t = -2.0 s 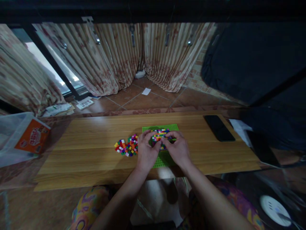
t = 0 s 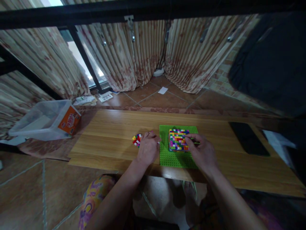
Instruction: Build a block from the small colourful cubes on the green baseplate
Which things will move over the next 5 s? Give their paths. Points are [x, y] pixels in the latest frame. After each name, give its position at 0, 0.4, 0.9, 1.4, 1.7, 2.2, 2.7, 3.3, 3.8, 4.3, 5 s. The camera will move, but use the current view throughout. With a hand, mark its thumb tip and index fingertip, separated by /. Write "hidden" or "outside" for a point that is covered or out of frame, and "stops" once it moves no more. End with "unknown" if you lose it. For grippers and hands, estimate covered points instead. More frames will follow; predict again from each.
left hand: [158, 144]/[161, 144] [157, 141]/[160, 141] [168, 140]/[172, 144] [175, 142]/[179, 136] [175, 142]/[179, 137] [178, 142]/[181, 134] [176, 142]/[181, 132] [176, 141]/[181, 132] [167, 139]/[172, 132] [152, 140]/[156, 139] [167, 140]/[168, 141]

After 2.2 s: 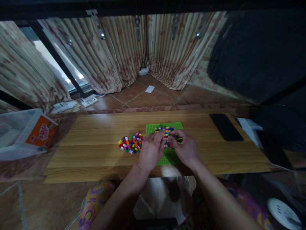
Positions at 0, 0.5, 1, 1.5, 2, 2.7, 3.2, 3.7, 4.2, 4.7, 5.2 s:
left hand: [163, 141]/[166, 133] [162, 141]/[165, 131] [161, 140]/[165, 130] [152, 140]/[156, 132] [139, 142]/[143, 140] [153, 140]/[154, 141] [163, 140]/[163, 140] [163, 139]/[161, 138] [161, 140]/[159, 137] [145, 136]/[149, 134] [138, 144]/[143, 143]
right hand: [171, 137]/[170, 134] [168, 138]/[169, 133] [168, 137]/[169, 134] [168, 136]/[169, 134] [171, 134]/[170, 133] [171, 134]/[170, 133] [172, 135]/[170, 133] [172, 135]/[170, 134] [167, 136]/[168, 132] [164, 136]/[167, 130] [163, 137]/[167, 131]

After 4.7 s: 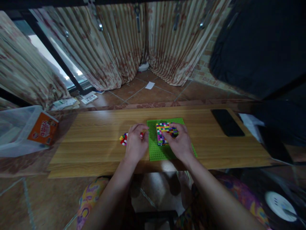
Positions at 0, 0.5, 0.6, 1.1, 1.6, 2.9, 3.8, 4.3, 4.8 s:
left hand: [146, 132]/[150, 130] [139, 140]/[144, 139] [141, 140]/[144, 140] [143, 138]/[145, 139] [159, 136]/[160, 135] [159, 136]/[161, 138] [132, 136]/[138, 134] [145, 137]/[146, 138] [156, 136]/[158, 136]

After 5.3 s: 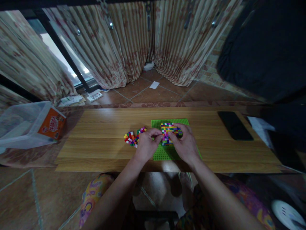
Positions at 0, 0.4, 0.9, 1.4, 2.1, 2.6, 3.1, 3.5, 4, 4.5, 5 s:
left hand: [161, 136]/[164, 136] [162, 136]/[164, 138] [161, 136]/[164, 137] [159, 136]/[162, 138] [146, 132]/[146, 133] [143, 136]/[145, 137] [157, 137]/[160, 137] [164, 138]/[165, 137] stops

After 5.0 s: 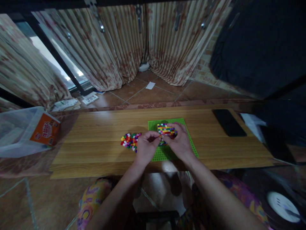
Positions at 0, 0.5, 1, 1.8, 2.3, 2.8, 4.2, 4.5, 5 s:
small white cube: hidden hidden hidden hidden [142, 131] [156, 132] [150, 130] [152, 131] [152, 132]
small white cube: hidden hidden hidden hidden [145, 131] [158, 133] [152, 131] [154, 132] [154, 133]
left hand: [161, 139]/[161, 137] [161, 139]/[161, 139] [124, 138]/[128, 132] [127, 138]/[130, 136] [146, 133]/[143, 132] [160, 135]/[157, 133] [155, 133]/[151, 131] [156, 134]/[153, 133] [156, 134]/[153, 133]
right hand: [164, 134]/[166, 126] [163, 135]/[166, 126] [165, 133]/[168, 127] [166, 133]/[168, 127] [164, 133]/[163, 127] [162, 134]/[159, 134] [168, 135]/[166, 135] [164, 137]/[163, 137] [164, 137]/[163, 138]

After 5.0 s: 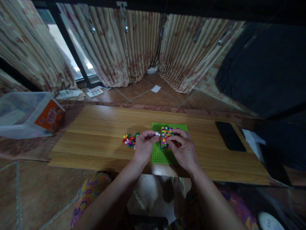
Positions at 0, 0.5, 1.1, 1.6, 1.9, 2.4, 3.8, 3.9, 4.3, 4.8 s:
small white cube: [157, 134] [156, 133] [158, 133] [164, 135] [163, 134] [157, 132] [159, 134] [160, 135] [165, 137] [166, 137]
small white cube: [159, 135] [159, 135] [160, 135] [165, 137] [165, 136] hidden hidden hidden hidden hidden
small purple cube: hidden hidden hidden [161, 136] [160, 135] [155, 134] [157, 135] [158, 136] [163, 137] [164, 138]
left hand: [161, 136]/[158, 135] [161, 137]/[158, 135] [162, 137]/[160, 135] [165, 139]/[164, 137] [164, 138]/[163, 135] [159, 136]/[158, 134] [161, 137]/[160, 136] [162, 138]/[161, 136] [165, 139]/[166, 137] [164, 140]/[166, 138]

